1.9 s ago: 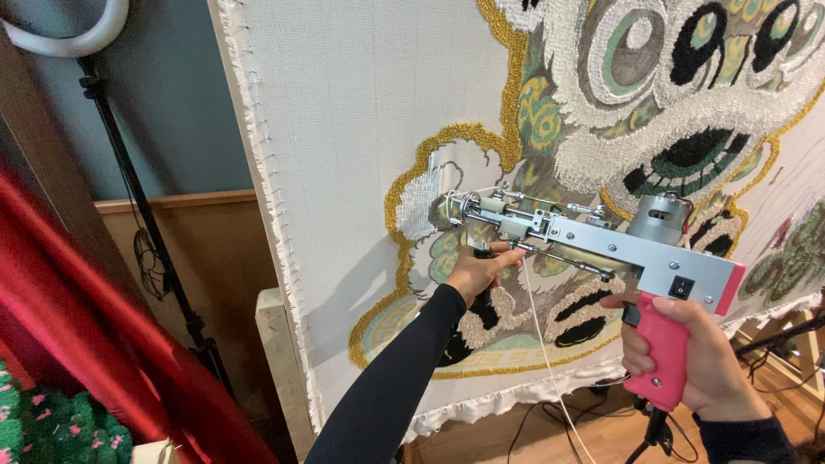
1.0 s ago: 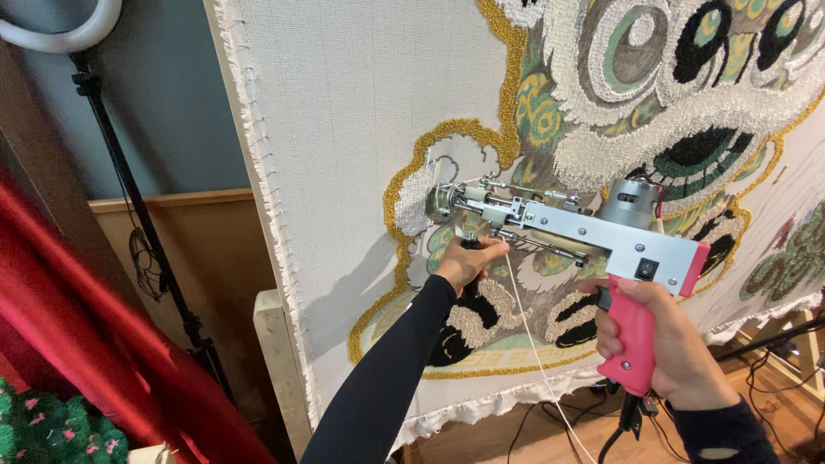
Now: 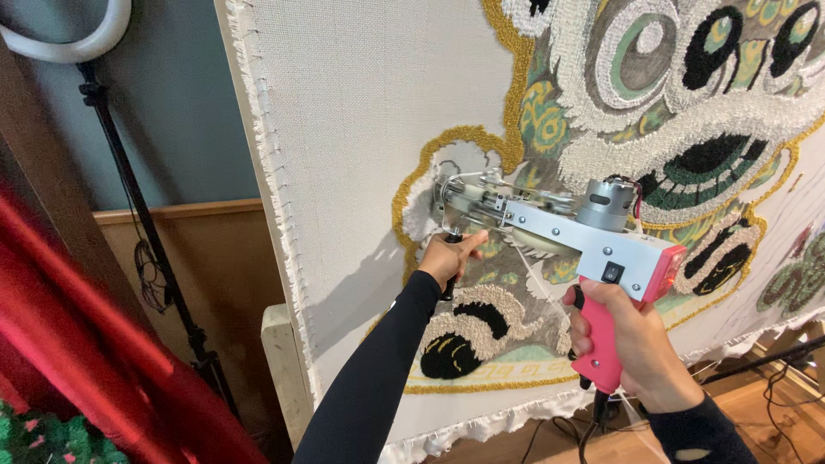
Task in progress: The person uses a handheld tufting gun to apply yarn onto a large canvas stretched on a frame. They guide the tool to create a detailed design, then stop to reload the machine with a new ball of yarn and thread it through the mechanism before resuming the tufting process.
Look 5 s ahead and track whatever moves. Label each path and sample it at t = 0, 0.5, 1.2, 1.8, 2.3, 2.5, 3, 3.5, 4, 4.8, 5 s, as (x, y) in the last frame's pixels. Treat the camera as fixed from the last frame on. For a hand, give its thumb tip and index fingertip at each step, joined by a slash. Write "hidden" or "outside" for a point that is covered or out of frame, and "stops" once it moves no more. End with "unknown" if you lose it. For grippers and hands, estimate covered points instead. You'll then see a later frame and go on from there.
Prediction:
pink and silver tufting gun: (571, 238) (578, 225) (618, 234) (647, 258) (626, 257) (622, 255) (627, 256) (633, 260) (639, 268) (628, 261) (622, 257)
white yarn strand: (559, 309) (542, 286) (542, 344) (541, 364) (531, 364) (523, 366) (536, 364) (533, 365) stops
left hand: (483, 234)/(483, 244) (485, 221)/(485, 232) (521, 238)/(513, 243) (532, 256)/(533, 258) (522, 264)/(521, 268) (519, 265)/(515, 268) (523, 264)/(521, 265) (527, 266)/(524, 266) (531, 269)/(526, 274) (523, 266)/(520, 273) (520, 264)/(518, 270)
right hand: (589, 285)/(574, 300) (596, 274)/(581, 287) (657, 290)/(604, 290) (696, 315)/(631, 314) (670, 309)/(614, 312) (664, 306)/(610, 311) (669, 307)/(614, 311) (678, 312)/(618, 315) (686, 320)/(623, 321) (675, 313)/(615, 317) (666, 307)/(609, 313)

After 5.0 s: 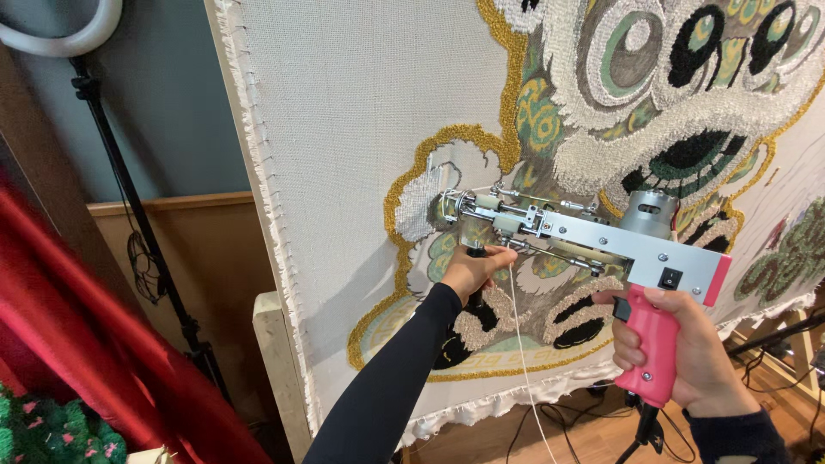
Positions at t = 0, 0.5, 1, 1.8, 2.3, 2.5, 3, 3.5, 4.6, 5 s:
pink and silver tufting gun: (611, 245) (608, 242) (591, 238) (569, 231) (576, 215) (579, 210) (595, 224) (662, 248) (620, 252) (598, 243)
white yarn strand: (523, 354) (524, 353) (518, 350) (538, 306) (536, 289) (565, 308) (542, 327) (550, 348) (512, 356) (511, 352)
left hand: (513, 253)/(511, 259) (513, 251)/(509, 262) (502, 247)/(500, 250) (487, 228)/(484, 237) (487, 212)/(490, 219) (489, 208)/(488, 220) (505, 220)/(496, 209) (540, 235)/(541, 240) (520, 254)/(521, 259) (507, 245)/(506, 251)
right hand: (652, 292)/(598, 299) (648, 290)/(597, 297) (623, 284)/(580, 291) (587, 277)/(571, 291) (597, 263)/(576, 279) (598, 259)/(577, 275) (621, 276)/(581, 276) (710, 308)/(640, 299) (658, 304)/(606, 306) (628, 292)/(584, 298)

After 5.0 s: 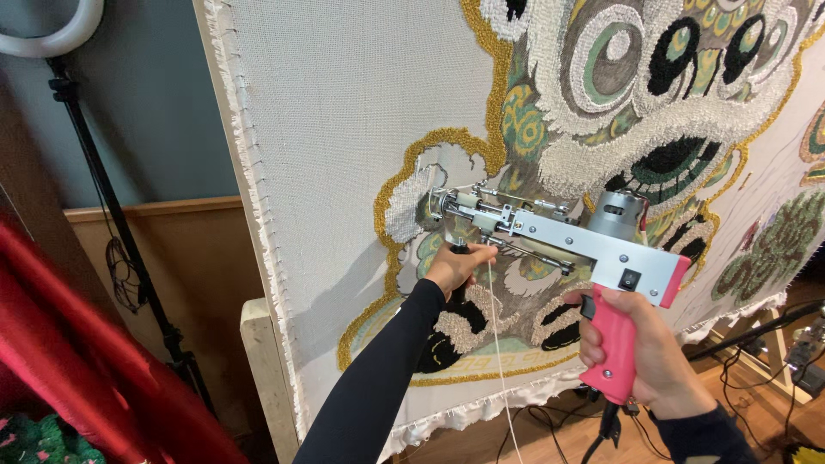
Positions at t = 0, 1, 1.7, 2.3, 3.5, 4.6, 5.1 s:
pink and silver tufting gun: (580, 246) (557, 249) (602, 267) (580, 253) (558, 222) (601, 236) (639, 256)
white yarn strand: (499, 354) (493, 349) (505, 363) (497, 353) (513, 295) (510, 330) (524, 348)
left hand: (493, 249)/(493, 255) (470, 242)/(467, 247) (495, 259)/(497, 264) (482, 246)/(479, 255) (470, 217)/(471, 229) (507, 231)/(510, 234) (522, 242)/(525, 241)
right hand: (610, 292)/(568, 299) (574, 299)/(547, 306) (637, 320)/(594, 321) (610, 301)/(584, 303) (573, 268)/(558, 283) (636, 287)/(586, 284) (680, 314)/(619, 306)

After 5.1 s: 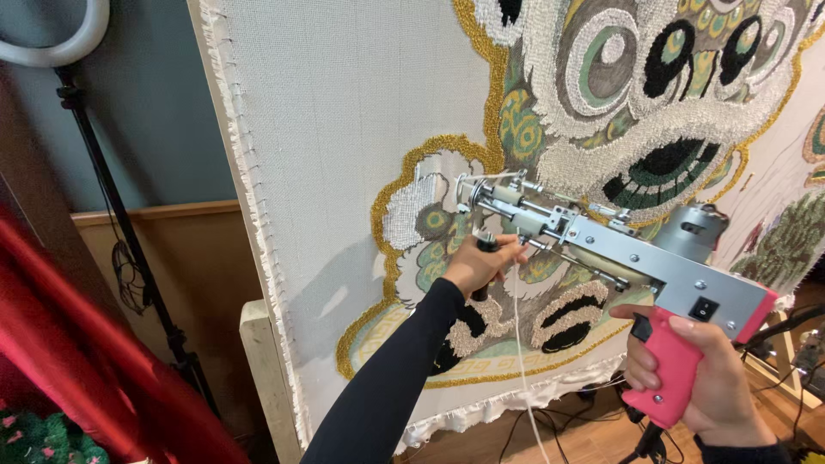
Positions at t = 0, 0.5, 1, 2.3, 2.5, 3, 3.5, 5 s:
pink and silver tufting gun: (638, 262) (612, 261) (599, 254) (612, 261) (611, 262) (592, 249) (599, 253) (566, 239)
white yarn strand: (521, 354) (487, 358) (490, 359) (501, 360) (496, 361) (491, 356) (494, 362) (485, 352)
left hand: (519, 246)/(522, 245) (503, 269)/(502, 277) (496, 270)/(489, 277) (506, 263)/(504, 268) (505, 265)/(502, 269) (495, 256)/(492, 262) (499, 257)/(496, 264) (481, 242)/(482, 249)
right hand: (679, 323)/(617, 312) (651, 313)/(592, 315) (635, 303)/(586, 307) (651, 311)/(599, 312) (652, 312)/(599, 314) (629, 297)/(585, 303) (635, 303)/(588, 308) (590, 285)/(556, 294)

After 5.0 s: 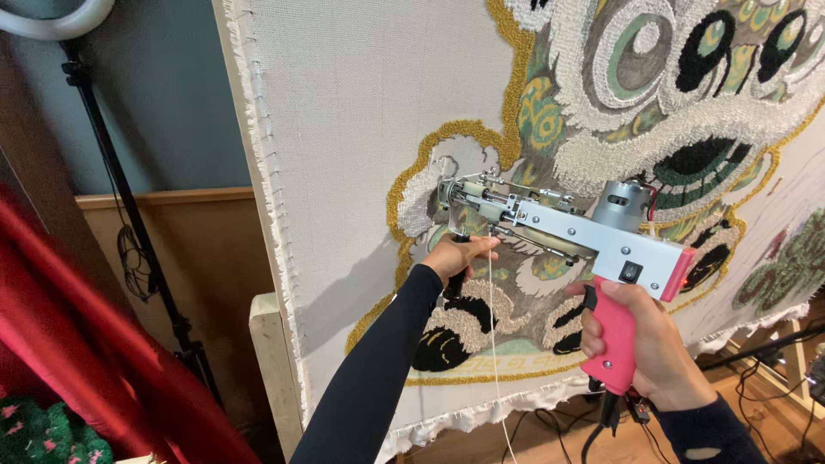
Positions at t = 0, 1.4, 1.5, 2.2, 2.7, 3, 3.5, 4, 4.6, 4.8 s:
pink and silver tufting gun: (583, 237) (582, 220) (583, 220) (672, 232) (694, 243) (682, 289) (552, 357) (629, 332) (646, 278) (716, 237)
white yarn strand: (494, 351) (534, 294) (545, 300) (513, 341) (529, 414) (556, 364) outside outside (615, 370) (612, 332)
left hand: (494, 239)/(494, 246) (486, 211)/(490, 217) (488, 211)/(491, 217) (547, 228)/(550, 234) (548, 256)/(554, 263) (543, 281)/(538, 284) (487, 346)/(475, 334) (537, 317)/(528, 302) (540, 291)/(533, 288) (571, 268)/(565, 271)
right hand: (610, 285)/(572, 294) (601, 267)/(581, 277) (600, 268)/(574, 280) (721, 288)/(656, 287) (582, 338)/(562, 312) (564, 424)/(574, 434) outside outside outside outside/(810, 275)

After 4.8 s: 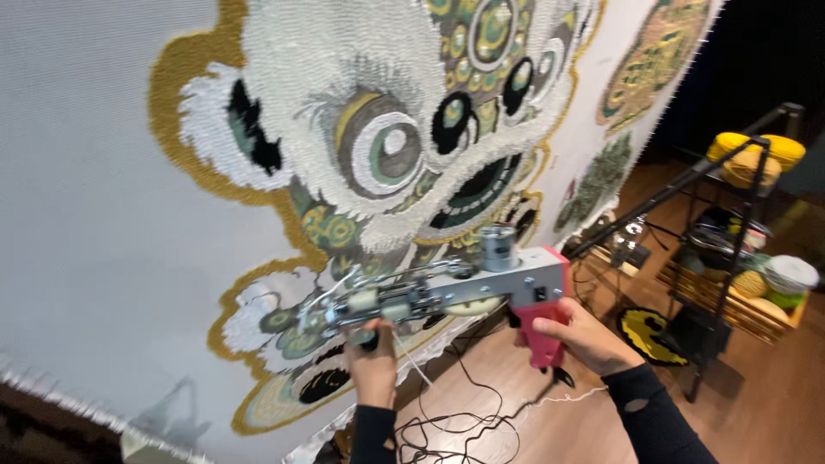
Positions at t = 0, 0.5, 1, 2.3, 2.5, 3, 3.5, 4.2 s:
pink and silver tufting gun: (470, 287) (473, 305) (489, 324) (416, 350) (413, 352) (411, 350) (403, 345) (361, 349)
white yarn strand: (419, 370) (410, 402) (388, 418) (350, 419) (345, 425) (348, 415) (342, 417) (340, 419)
left hand: (386, 324)/(383, 326) (387, 319)/(388, 322) (386, 345)/(382, 339) (338, 358)/(323, 370) (337, 357)/(322, 372) (331, 352)/(316, 367) (325, 346)/(311, 361) (285, 340)/(268, 348)
right hand: (538, 320)/(520, 312) (513, 334)/(500, 345) (523, 355)/(507, 362) (436, 389)/(437, 390) (433, 388)/(435, 390) (428, 383)/(432, 384) (418, 380)/(421, 381) (365, 403)/(371, 395)

